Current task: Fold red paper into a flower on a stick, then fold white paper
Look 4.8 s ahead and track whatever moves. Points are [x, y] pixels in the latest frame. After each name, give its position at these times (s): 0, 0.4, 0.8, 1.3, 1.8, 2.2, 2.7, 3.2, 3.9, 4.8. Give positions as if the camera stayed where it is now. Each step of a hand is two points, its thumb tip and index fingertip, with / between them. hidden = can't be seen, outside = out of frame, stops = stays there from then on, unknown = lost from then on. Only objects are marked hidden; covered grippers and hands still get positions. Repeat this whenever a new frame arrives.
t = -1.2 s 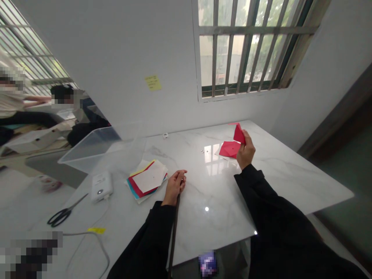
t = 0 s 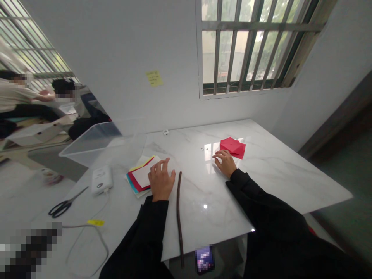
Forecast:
white folded paper envelope: [144, 174] [165, 159] [197, 167] [202, 159] [200, 163] [196, 168] [200, 165] [198, 167] [199, 168] [202, 172]
left hand: [172, 170]/[170, 159] [164, 164]/[167, 161] [193, 172]/[197, 176] [185, 161]/[181, 152] [189, 164]/[191, 162] [191, 168]/[188, 164] [197, 164]/[195, 163] [194, 166]/[193, 169] [196, 168]/[193, 170] [198, 169]/[197, 169]
right hand: [216, 158]/[212, 158] [208, 159]/[205, 159] [202, 159]/[201, 158] [207, 160]/[208, 158] [204, 162]/[206, 161] [204, 159]/[204, 164] [201, 164]/[200, 167] [202, 164]/[201, 168] [201, 165]/[204, 170] [201, 168]/[201, 170]

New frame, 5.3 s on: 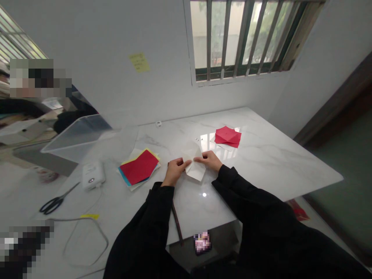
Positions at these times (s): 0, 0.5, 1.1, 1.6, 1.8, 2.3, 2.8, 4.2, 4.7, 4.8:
white folded paper envelope: [195, 163] [195, 162] [193, 163] [195, 158] [198, 155] [194, 153] [193, 152] [190, 155] stops
left hand: [193, 161]/[191, 161] [190, 157]/[189, 162] [184, 151]/[184, 155] [188, 159]/[184, 145] [197, 166]/[196, 151] [195, 157]/[189, 152] [194, 156]/[189, 150] [188, 154]/[186, 150] stops
right hand: [194, 159]/[196, 163] [192, 160]/[195, 163] [192, 161]/[194, 163] [195, 151]/[197, 155] [196, 148]/[198, 152] [195, 149]/[195, 152] [192, 152]/[192, 153] [204, 140]/[198, 148] [192, 154]/[194, 152] [192, 154]/[194, 156]

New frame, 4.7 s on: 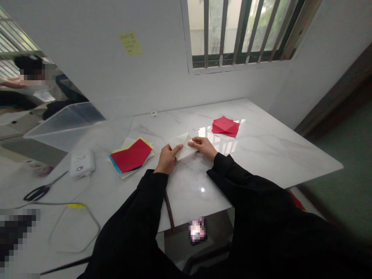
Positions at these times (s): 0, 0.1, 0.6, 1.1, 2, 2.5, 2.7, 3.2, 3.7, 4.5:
right hand: [187, 143]/[189, 143] [186, 143]/[189, 146] [187, 144]/[187, 145] [190, 139]/[193, 146] [191, 136]/[193, 144] [187, 142]/[189, 145] stops

